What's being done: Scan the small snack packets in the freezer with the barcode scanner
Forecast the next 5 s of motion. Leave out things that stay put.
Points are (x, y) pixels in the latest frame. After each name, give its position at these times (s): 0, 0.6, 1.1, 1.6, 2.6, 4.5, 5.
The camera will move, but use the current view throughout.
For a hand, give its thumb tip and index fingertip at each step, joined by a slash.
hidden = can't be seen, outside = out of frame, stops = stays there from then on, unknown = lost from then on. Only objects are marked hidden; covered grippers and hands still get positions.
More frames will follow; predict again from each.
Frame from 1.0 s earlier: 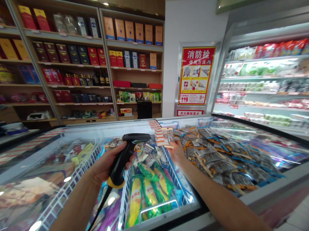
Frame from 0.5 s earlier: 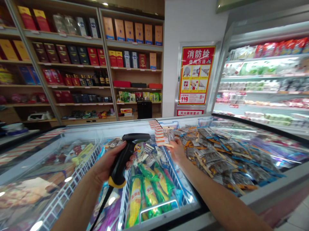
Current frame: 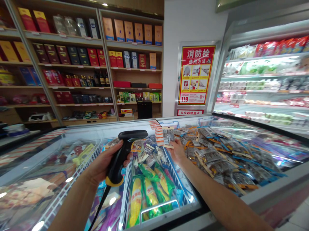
black and yellow barcode scanner: (121, 154) (121, 153) (99, 152) (93, 158) (114, 156) (136, 152) (131, 154)
clear snack packet with orange edge: (168, 137) (168, 138) (159, 142) (135, 143) hidden hidden hidden
left hand: (125, 143)/(131, 149) (125, 144)/(129, 150) (105, 144)/(109, 149) (100, 148)/(102, 155) (121, 146)/(121, 151) (142, 142)/(144, 149) (136, 143)/(140, 149)
right hand: (170, 142)/(173, 140) (170, 142)/(173, 140) (161, 143)/(163, 138) (140, 143)/(138, 141) (172, 140)/(175, 139) (175, 139)/(176, 137) (175, 141)/(178, 136)

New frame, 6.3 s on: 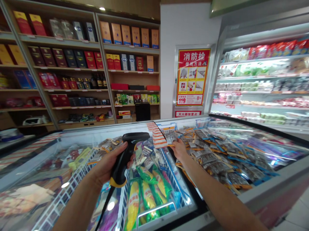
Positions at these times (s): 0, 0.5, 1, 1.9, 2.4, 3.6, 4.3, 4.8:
black and yellow barcode scanner: (125, 156) (91, 163) (81, 168) (119, 164) (127, 164) (126, 155) (80, 178) (99, 173)
clear snack packet with orange edge: (170, 137) (153, 144) (133, 150) hidden hidden hidden hidden hidden
clear snack packet with orange edge: hidden hidden hidden (185, 158) (171, 143) (170, 139) (150, 148) (135, 155)
left hand: (128, 144)/(134, 150) (100, 151)/(101, 161) (90, 156)/(90, 163) (126, 152)/(126, 160) (133, 152)/(135, 161) (130, 144)/(134, 151) (88, 164)/(89, 173) (106, 160)/(108, 168)
right hand: (172, 143)/(173, 138) (156, 146)/(155, 144) (137, 150)/(136, 150) (183, 156)/(187, 152) (174, 142)/(172, 142) (171, 143)/(173, 142) unknown

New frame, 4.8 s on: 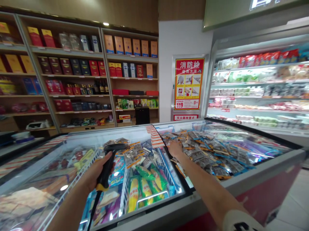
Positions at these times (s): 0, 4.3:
black and yellow barcode scanner: (108, 164) (129, 159)
left hand: (113, 154)/(115, 161) (133, 148)/(135, 156)
right hand: (169, 147)/(169, 145) (178, 157)/(174, 156)

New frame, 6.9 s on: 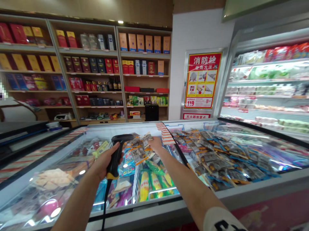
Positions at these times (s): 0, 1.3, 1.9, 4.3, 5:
black and yellow barcode scanner: (116, 154) (147, 149) (144, 152) (154, 158) (145, 161)
small orange-trimmed snack packet: hidden (205, 138) (197, 137) hidden hidden
left hand: (120, 144)/(122, 150) (152, 142)/(153, 149) (149, 143)/(150, 150) (158, 152)/(160, 156) (150, 153)/(152, 156)
right hand: (149, 141)/(148, 141) (205, 136)/(211, 135) (200, 135)/(198, 133) (193, 160)/(197, 159) (194, 158)/(195, 150)

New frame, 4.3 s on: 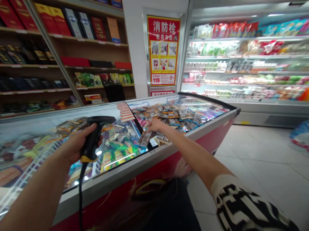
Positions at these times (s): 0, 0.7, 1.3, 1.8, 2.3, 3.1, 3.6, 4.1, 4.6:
black and yellow barcode scanner: (93, 136) (80, 142) (74, 141) (73, 145) (71, 145) (68, 144) (64, 140) (83, 126) (78, 132)
clear snack packet with blue edge: hidden hidden hidden (129, 116) (131, 116) (132, 116) (133, 115) (133, 110) (131, 110)
left hand: (97, 129)/(102, 132) (87, 133)/(92, 135) (82, 131)/(85, 138) (81, 133)/(84, 141) (78, 132)/(86, 136) (72, 130)/(82, 135) (66, 126)/(77, 131) (86, 116)/(92, 122) (82, 121)/(88, 126)
right hand: (145, 130)/(148, 128) (147, 128)/(149, 122) (140, 122)/(143, 119) (131, 116)/(130, 112) (133, 116)/(134, 113) (133, 116)/(135, 113) (134, 116)/(136, 113) (134, 111)/(137, 108) (133, 111)/(135, 108)

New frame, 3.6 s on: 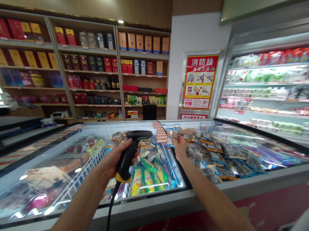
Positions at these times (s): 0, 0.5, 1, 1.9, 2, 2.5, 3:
black and yellow barcode scanner: (129, 153) (138, 141) (135, 146) (130, 146) (129, 146) (129, 146) (114, 143)
clear snack packet with blue edge: (172, 137) (172, 133) (171, 132) (167, 135) (165, 137) (164, 138) hidden
left hand: (133, 141)/(137, 147) (141, 133)/(144, 139) (139, 138)/(142, 143) (135, 138)/(138, 145) (135, 138)/(137, 146) (135, 138)/(136, 145) (118, 135)/(122, 139)
right hand: (173, 139)/(175, 136) (174, 134)/(175, 131) (172, 134)/(174, 131) (169, 136)/(170, 133) (168, 137)/(168, 134) (167, 138)/(167, 135) unknown

